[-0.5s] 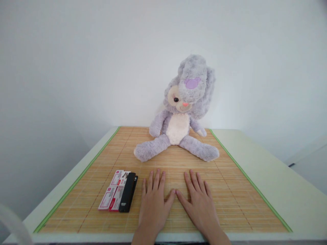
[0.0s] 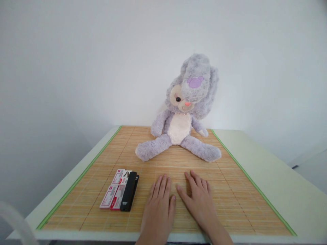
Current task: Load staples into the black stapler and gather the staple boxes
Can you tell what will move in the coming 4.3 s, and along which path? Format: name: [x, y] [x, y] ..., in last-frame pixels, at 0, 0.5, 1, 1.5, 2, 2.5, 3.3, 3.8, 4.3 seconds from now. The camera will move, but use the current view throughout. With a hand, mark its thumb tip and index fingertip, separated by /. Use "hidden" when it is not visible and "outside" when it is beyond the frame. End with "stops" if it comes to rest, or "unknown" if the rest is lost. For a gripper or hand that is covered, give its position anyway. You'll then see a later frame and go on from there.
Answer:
black stapler: [130, 191] [130, 188] [163, 179] [175, 181] [176, 181] [187, 182] stops
red and white staple box: [118, 197] [118, 197] [118, 197] [118, 197] [118, 197] [118, 197] [124, 192] [133, 202] [185, 205]
left hand: [172, 197]/[173, 179] [176, 214]/[181, 197] [174, 222]/[182, 212] [173, 207]/[172, 187] [172, 206]/[172, 186] [171, 205]/[172, 185] [128, 186]/[123, 176] [133, 209]/[134, 197] [184, 212]/[183, 210]
right hand: [182, 186]/[186, 174] [124, 191]/[136, 183] [167, 182]/[165, 179] [179, 184]/[174, 182] [177, 178]/[176, 172] [213, 185]/[209, 177] [217, 220]/[214, 208] unknown

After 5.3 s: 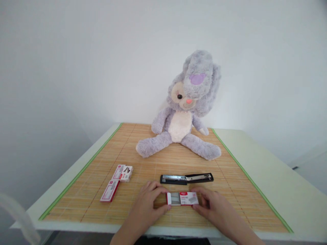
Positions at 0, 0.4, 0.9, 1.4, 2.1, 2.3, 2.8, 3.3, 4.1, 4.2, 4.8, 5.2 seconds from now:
red and white staple box: [184, 198] [171, 199] [172, 199] [172, 199] [182, 200] [182, 200] [184, 199] [181, 200] [178, 201] stops
silver strip of staples: hidden hidden [174, 198] [178, 195] [184, 194] [185, 196] [186, 197] [182, 197] [175, 197] [175, 189] [176, 184] [176, 183]
left hand: [168, 206]/[169, 195] [169, 207]/[170, 196] [169, 207]/[170, 196] [168, 208]/[169, 196] [169, 207]/[169, 195] [169, 208]/[169, 196] [169, 207]/[169, 194] [175, 211]/[176, 197] [166, 185]/[166, 176] [167, 188]/[167, 180] [169, 193]/[169, 184] [169, 193]/[169, 184]
right hand: [196, 205]/[191, 193] [177, 199]/[173, 201] [180, 197]/[176, 202] [181, 196]/[178, 200] [189, 198]/[185, 192] [188, 198]/[186, 197] [198, 205]/[193, 192] [189, 207]/[189, 206] [177, 200]/[175, 199] [177, 192]/[175, 191] [178, 185]/[176, 185] [184, 187]/[184, 188]

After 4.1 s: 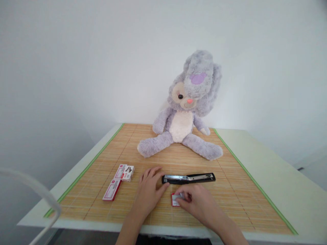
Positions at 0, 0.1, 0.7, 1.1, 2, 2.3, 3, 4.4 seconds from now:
black stapler: [187, 179] [187, 178] [185, 184] [185, 185] [189, 183] [188, 185] [172, 183] [193, 187]
red and white staple box: [176, 201] [176, 201] [176, 201] [176, 201] [176, 201] [176, 201] [176, 201] [168, 196]
silver strip of staples: [177, 197] [176, 188] [177, 183] [178, 183] [177, 183] [177, 183] hidden hidden
left hand: [167, 184]/[167, 175] [169, 187]/[169, 179] [170, 192]/[170, 183] [170, 192]/[170, 183] [170, 191]/[170, 183] [170, 192]/[171, 183] [170, 193]/[171, 182] [173, 207]/[171, 184]
right hand: [179, 199]/[177, 198] [178, 192]/[176, 191] [179, 185]/[177, 185] [186, 187]/[185, 188] [214, 181]/[210, 172] [200, 177]/[199, 172] [173, 187]/[172, 184] [192, 203]/[195, 185]

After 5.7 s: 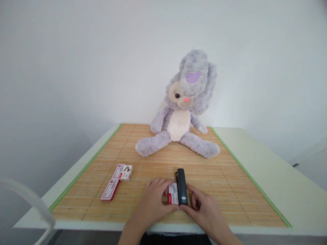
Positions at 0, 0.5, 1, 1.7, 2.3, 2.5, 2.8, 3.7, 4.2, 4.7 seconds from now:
pink-bordered white staple box: [119, 171] [119, 171] [118, 171] [118, 168] [169, 191] [172, 192] [173, 191] [173, 193] hidden hidden
pink-bordered white staple box: [110, 189] [110, 189] [110, 189] [110, 189] [110, 189] [110, 189] [110, 189] [127, 192] [173, 191] [174, 191]
left hand: [179, 211]/[176, 186] [179, 212]/[174, 180] [125, 182]/[118, 171] [122, 177]/[112, 167] [172, 203]/[167, 184] [177, 203]/[170, 187] [174, 201]/[172, 190] [128, 199]/[121, 192] [176, 200]/[166, 191] [172, 196]/[170, 192]
right hand: [183, 205]/[183, 187] [184, 205]/[184, 187] [185, 206]/[186, 180] [185, 205]/[187, 179] [185, 205]/[184, 183] [185, 205]/[184, 187] [184, 206]/[184, 190] [184, 205]/[183, 188] [185, 206]/[183, 188] [184, 206]/[183, 191]

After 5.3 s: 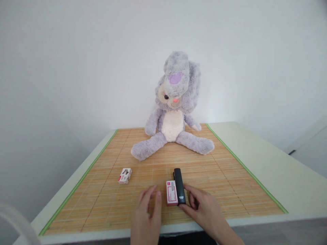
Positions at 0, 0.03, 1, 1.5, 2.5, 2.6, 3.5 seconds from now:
black stapler: [179, 186] [179, 186] [179, 186] [179, 186] [180, 186] [181, 186] [228, 179]
pink-bordered white staple box: [172, 192] [172, 192] [172, 192] [172, 192] [172, 193] [174, 192] [224, 186]
small white illustrated staple box: [125, 176] [125, 176] [165, 175] [169, 175] [170, 176] [170, 175] [213, 170]
left hand: [157, 194]/[156, 186] [151, 191]/[150, 185] [162, 174]/[163, 173] [167, 174]/[169, 175] [170, 188]/[165, 179] [172, 189]/[166, 180] [220, 185]/[206, 172]
right hand: [183, 205]/[181, 188] [183, 205]/[181, 188] [180, 208]/[187, 198] [180, 209]/[187, 200] [179, 207]/[185, 200] [182, 207]/[186, 200] [232, 199]/[232, 191]

